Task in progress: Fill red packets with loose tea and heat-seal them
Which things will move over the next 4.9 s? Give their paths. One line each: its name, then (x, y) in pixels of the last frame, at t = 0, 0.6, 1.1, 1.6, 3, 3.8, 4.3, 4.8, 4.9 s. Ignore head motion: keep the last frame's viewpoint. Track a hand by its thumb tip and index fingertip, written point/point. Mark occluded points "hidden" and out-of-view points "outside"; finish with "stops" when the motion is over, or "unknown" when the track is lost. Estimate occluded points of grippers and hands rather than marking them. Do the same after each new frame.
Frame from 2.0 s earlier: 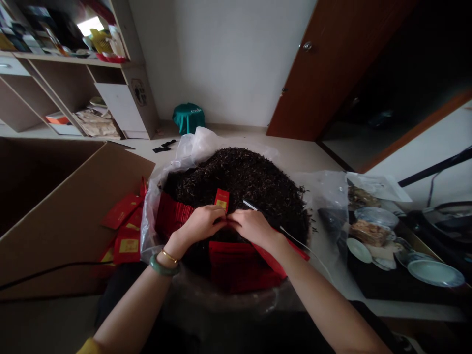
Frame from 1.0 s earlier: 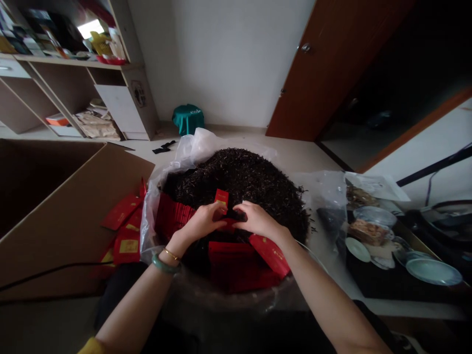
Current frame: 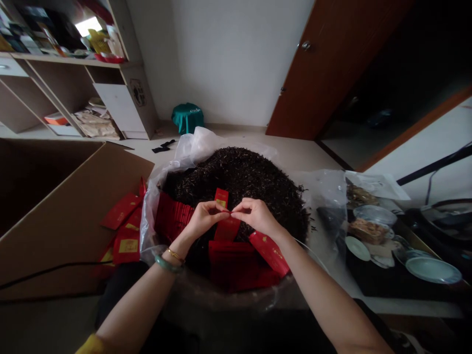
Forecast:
red tea packet with gold label: (228, 226) (228, 216) (233, 223) (230, 223) (228, 231) (226, 225) stops
left hand: (231, 214)/(226, 214) (233, 227)/(230, 217) (230, 231)/(234, 216) (235, 230)/(232, 222) (229, 230)/(224, 227) (225, 218)/(227, 215) (226, 215)/(225, 204) (230, 212)/(231, 203) (229, 212)/(234, 207)
right hand: (230, 215)/(231, 215) (239, 202)/(235, 208) (237, 223)/(240, 223) (239, 223)/(235, 219) (233, 235)/(238, 234) (230, 220)/(231, 219) (233, 216)/(231, 212) (228, 213)/(228, 214) (228, 213)/(227, 213)

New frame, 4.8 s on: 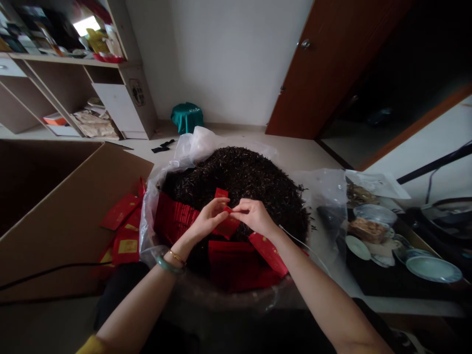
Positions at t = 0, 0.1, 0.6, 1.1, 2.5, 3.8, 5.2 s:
red tea packet with gold label: (226, 224) (225, 224) (224, 221) (225, 221) (231, 224) (232, 233) (140, 261)
black handheld heat sealer: hidden hidden (253, 208) (256, 201) (243, 221) (245, 205) (250, 203)
left hand: (229, 212)/(231, 203) (229, 212)/(234, 206) (238, 215)/(234, 215) (239, 219)/(234, 215) (244, 231)/(239, 223) (240, 216)/(239, 218) (230, 237)/(231, 238)
right hand: (228, 213)/(228, 214) (228, 213)/(227, 213) (250, 207)/(251, 197) (253, 206)/(254, 194) (245, 228)/(239, 214) (240, 218)/(243, 195) (245, 214)/(247, 202)

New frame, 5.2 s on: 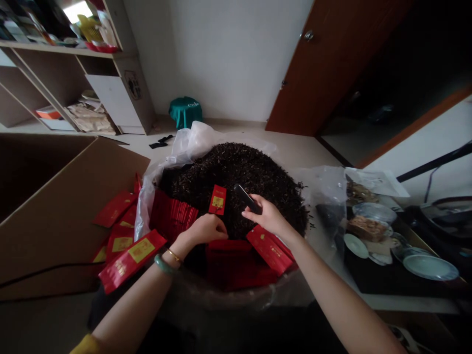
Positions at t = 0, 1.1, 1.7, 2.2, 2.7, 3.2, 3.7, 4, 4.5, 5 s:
black handheld heat sealer: (249, 201) (246, 203) (245, 204) (251, 210) (250, 213) hidden hidden hidden hidden (250, 213)
red tea packet with gold label: hidden hidden hidden hidden (230, 215) (231, 210) (232, 216) (233, 216) (235, 216) (234, 224)
left hand: (227, 235)/(229, 236) (226, 242)/(229, 242) (227, 242)/(227, 243) (226, 244)/(226, 246) (231, 219)/(226, 212) (217, 198)/(213, 190) (231, 213)/(231, 222) (230, 215)/(231, 221) (230, 212)/(232, 213) (231, 218)/(232, 220)
right hand: (243, 213)/(245, 200) (242, 216)/(243, 200) (241, 218)/(243, 201) (254, 219)/(253, 205) (251, 216)/(248, 204) (249, 208)/(248, 212) (244, 209)/(237, 192) (240, 212)/(243, 219) (236, 216)/(238, 217) (230, 235)/(231, 238)

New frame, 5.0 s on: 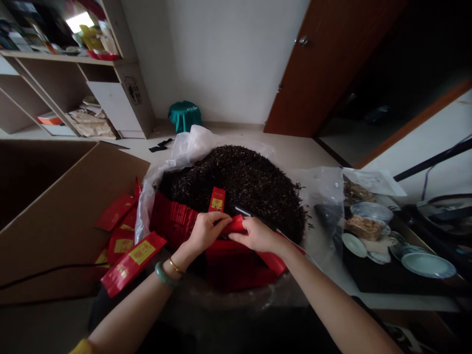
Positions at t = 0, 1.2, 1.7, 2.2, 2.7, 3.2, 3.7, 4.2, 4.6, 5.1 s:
red tea packet with gold label: (232, 225) (229, 220) (227, 221) (226, 221) (226, 221) (221, 214) (221, 216) (223, 219) (219, 216) (220, 215)
left hand: (229, 219)/(230, 222) (227, 225)/(235, 211) (230, 226)/(234, 206) (222, 225)/(231, 209) (222, 227)/(229, 210) (219, 222)/(223, 206) (220, 223)/(224, 207) (223, 227)/(228, 213) (221, 222)/(221, 208) (221, 223)/(220, 209)
right hand: (228, 236)/(229, 239) (233, 215)/(226, 218) (236, 206)/(221, 211) (234, 207)/(216, 216) (234, 209)/(216, 217) (247, 198)/(234, 209) (243, 233)/(235, 213) (239, 249)/(227, 228) (237, 241)/(228, 229) (238, 208)/(237, 202)

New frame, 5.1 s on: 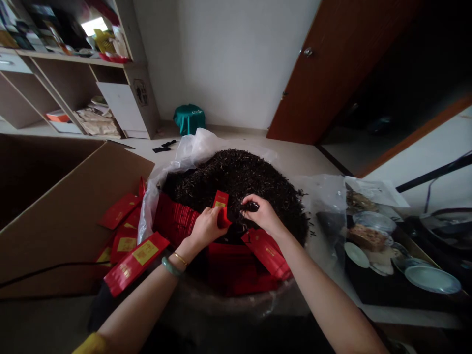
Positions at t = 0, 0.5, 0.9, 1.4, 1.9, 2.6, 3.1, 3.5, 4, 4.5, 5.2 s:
handful of dark loose tea: (249, 206) (240, 212) (237, 212) hidden hidden hidden hidden hidden hidden hidden hidden
handful of dark loose tea: hidden hidden hidden hidden hidden hidden (248, 207) (247, 208) (242, 212) (237, 215) hidden
left hand: (224, 226)/(223, 212) (228, 227)/(226, 213) (226, 229)/(226, 213) (227, 230)/(227, 214) (226, 229)/(227, 219) (229, 225)/(229, 211) (229, 225)/(226, 209) (228, 223)/(226, 207) (227, 228)/(229, 211) (229, 223)/(224, 208) (225, 218)/(222, 200)
right hand: (242, 212)/(241, 205) (238, 215)/(233, 207) (235, 218)/(229, 202) (236, 221)/(224, 209) (229, 234)/(217, 210) (234, 240)/(226, 229) (243, 210)/(237, 202) (242, 207)/(235, 205) (226, 228)/(226, 225) (231, 218)/(230, 211) (235, 220)/(232, 216)

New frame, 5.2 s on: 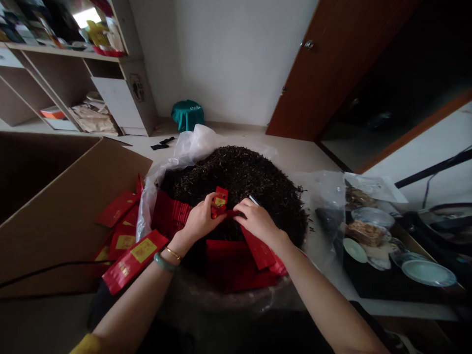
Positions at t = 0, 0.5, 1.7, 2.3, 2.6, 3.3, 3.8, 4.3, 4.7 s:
left hand: (224, 215)/(221, 197) (223, 217)/(221, 217) (225, 225)/(226, 226) (217, 208)/(219, 203) (221, 207)/(223, 200) (224, 208)/(219, 196) (226, 208)/(222, 205) (227, 211)/(220, 197) (227, 214)/(227, 214)
right hand: (234, 217)/(231, 214) (231, 218)/(229, 214) (237, 219)/(234, 220) (244, 203)/(241, 207) (233, 207)/(233, 194) (232, 207)/(235, 209) (233, 204)/(234, 204) (235, 208)/(234, 211) (231, 211)/(232, 213)

